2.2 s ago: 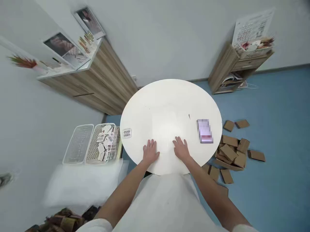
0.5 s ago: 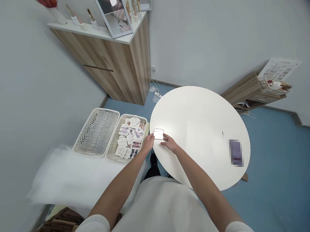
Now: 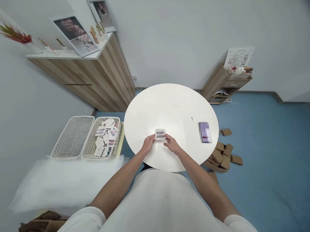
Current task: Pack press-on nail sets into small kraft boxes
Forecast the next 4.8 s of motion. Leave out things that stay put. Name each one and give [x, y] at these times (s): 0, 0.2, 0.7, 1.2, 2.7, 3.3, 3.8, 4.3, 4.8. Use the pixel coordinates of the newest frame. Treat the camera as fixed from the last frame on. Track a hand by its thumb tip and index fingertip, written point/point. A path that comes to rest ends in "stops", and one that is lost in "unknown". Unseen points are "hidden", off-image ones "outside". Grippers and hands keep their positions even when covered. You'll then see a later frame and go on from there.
clear plastic case of press-on nails: [160, 135] [170, 143] [172, 150] [173, 155] [171, 154] [173, 149] [171, 146] [174, 147] [170, 155]
white foam wrapping sheet: [170, 135] [170, 135] [170, 135] [170, 135] [171, 136] [172, 134] [169, 134] [169, 135] [168, 143]
left hand: [153, 136]/[156, 135] [164, 144]/[165, 143] [167, 152]/[168, 151] [169, 160]/[170, 154] [166, 154]/[169, 151] [169, 148]/[170, 148] [164, 143]/[165, 142] [169, 154]/[173, 143] [168, 162]/[169, 152]
right hand: [164, 144]/[163, 135] [175, 152]/[173, 142] [178, 160]/[175, 151] [180, 164]/[177, 155] [175, 162]/[173, 150] [179, 149]/[176, 145] [177, 143]/[174, 143] [177, 143]/[175, 142] [170, 162]/[169, 150]

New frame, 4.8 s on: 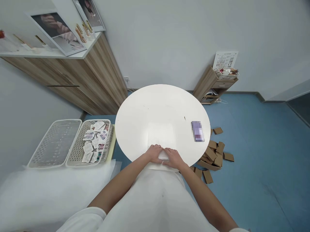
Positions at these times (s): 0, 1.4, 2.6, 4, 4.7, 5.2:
clear plastic case of press-on nails: [164, 155] [161, 146] [166, 149] [155, 150] hidden hidden
white foam wrapping sheet: [162, 143] [161, 139] [162, 141] [155, 142] [158, 139] [157, 140]
left hand: [162, 162]/[163, 153] [152, 146]/[149, 148] [162, 153]/[166, 147] [150, 153]/[148, 153] [158, 154]/[159, 153] [156, 154]/[160, 147]
right hand: [165, 162]/[163, 151] [170, 143]/[170, 143] [170, 150]/[172, 148] [163, 157]/[159, 149] [161, 153]/[160, 146] [162, 153]/[160, 148]

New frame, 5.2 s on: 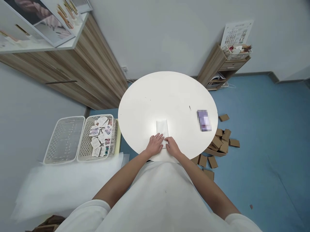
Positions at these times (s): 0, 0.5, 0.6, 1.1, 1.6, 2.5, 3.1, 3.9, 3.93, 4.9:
clear plastic case of press-on nails: hidden hidden hidden hidden [168, 144] [165, 141] [150, 134] [130, 124] stops
white foam wrapping sheet: [162, 131] [164, 133] [164, 137] [165, 144] [168, 144] [165, 141] [150, 134] [130, 124] stops
left hand: [162, 145]/[165, 138] [162, 147]/[165, 137] [162, 150]/[165, 140] [161, 145]/[164, 143] [163, 144]/[163, 142] [161, 148]/[156, 144] [146, 142]/[144, 138] [128, 134]/[125, 128] [128, 134]/[125, 128] [134, 147]/[134, 144]
right hand: [168, 144]/[165, 139] [168, 148]/[164, 139] [168, 153]/[164, 143] [168, 147]/[170, 150] [173, 139]/[171, 136] [170, 151]/[170, 140] [153, 146]/[154, 137] [131, 135]/[133, 127] [131, 135]/[133, 127] [140, 146]/[139, 143]

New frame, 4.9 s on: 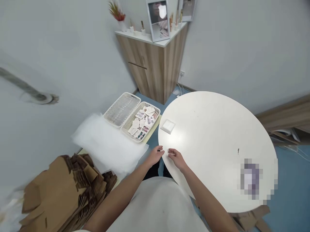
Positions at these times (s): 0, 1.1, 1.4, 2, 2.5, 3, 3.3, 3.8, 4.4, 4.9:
small kraft cardboard box: [51, 192] [51, 192] [50, 200] [37, 206] [54, 205] [70, 197] [100, 181] [183, 171] [196, 157] [203, 157]
left hand: [163, 151]/[163, 147] outside/[59, 219] [54, 231]/[63, 227] outside outside outside [60, 225]/[60, 207] [162, 174]/[162, 164] [179, 156]/[180, 151] [185, 162]/[187, 155]
right hand: [169, 155]/[168, 150] [77, 201]/[73, 194] [70, 206]/[64, 198] [54, 210]/[65, 184] [78, 198]/[73, 184] [89, 200]/[81, 187] [119, 196]/[119, 178] [211, 189]/[204, 178] [204, 185]/[209, 175] [210, 187]/[219, 182]

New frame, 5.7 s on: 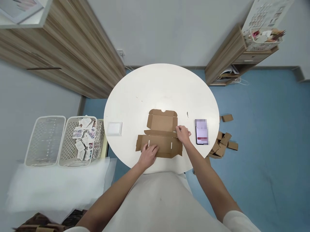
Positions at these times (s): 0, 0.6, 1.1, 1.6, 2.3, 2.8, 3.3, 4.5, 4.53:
small kraft cardboard box: [161, 134] [161, 132] [154, 150] [152, 151] [151, 149] [150, 149] [147, 154] [150, 152] [150, 153]
left hand: [154, 155]/[160, 148] [158, 154]/[156, 130] [156, 166]/[156, 142] [140, 155]/[130, 142] [133, 155]/[134, 149] [140, 159]/[138, 150] [135, 156]/[136, 151] [144, 171]/[143, 147] [144, 171]/[143, 147]
right hand: [177, 127]/[176, 131] [178, 128]/[177, 133] [164, 155]/[171, 138] [163, 166]/[164, 147] [160, 163]/[161, 144] [158, 164]/[158, 145] [153, 173]/[155, 151] [170, 160]/[170, 152] [168, 161]/[169, 153]

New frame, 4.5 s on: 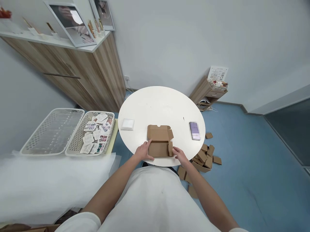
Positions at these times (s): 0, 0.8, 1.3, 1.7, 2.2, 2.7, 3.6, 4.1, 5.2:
clear plastic case of press-on nails: [128, 124] [128, 124] [128, 124] [128, 124] [128, 124] [128, 124] [128, 124] [130, 127] [168, 135]
white foam wrapping sheet: [128, 124] [128, 124] [128, 124] [128, 124] [128, 124] [128, 124] [128, 124] [130, 127] [168, 135]
small kraft cardboard box: [160, 141] [161, 140] [161, 139] [167, 130] [170, 129] stops
left hand: [153, 160]/[152, 140] [155, 160]/[151, 139] [154, 151]/[150, 145] [160, 143]/[157, 135] [163, 144]/[161, 134] [163, 145]/[158, 135] [124, 127]/[121, 123] [125, 127]/[125, 125] [169, 142]/[165, 134]
right hand: [174, 149]/[172, 147] [169, 151]/[171, 154] [173, 146]/[171, 149] [177, 140]/[175, 139] [178, 140]/[177, 137] [178, 141]/[178, 138] [130, 127]/[135, 125] [132, 132]/[132, 128] [170, 145]/[170, 137]

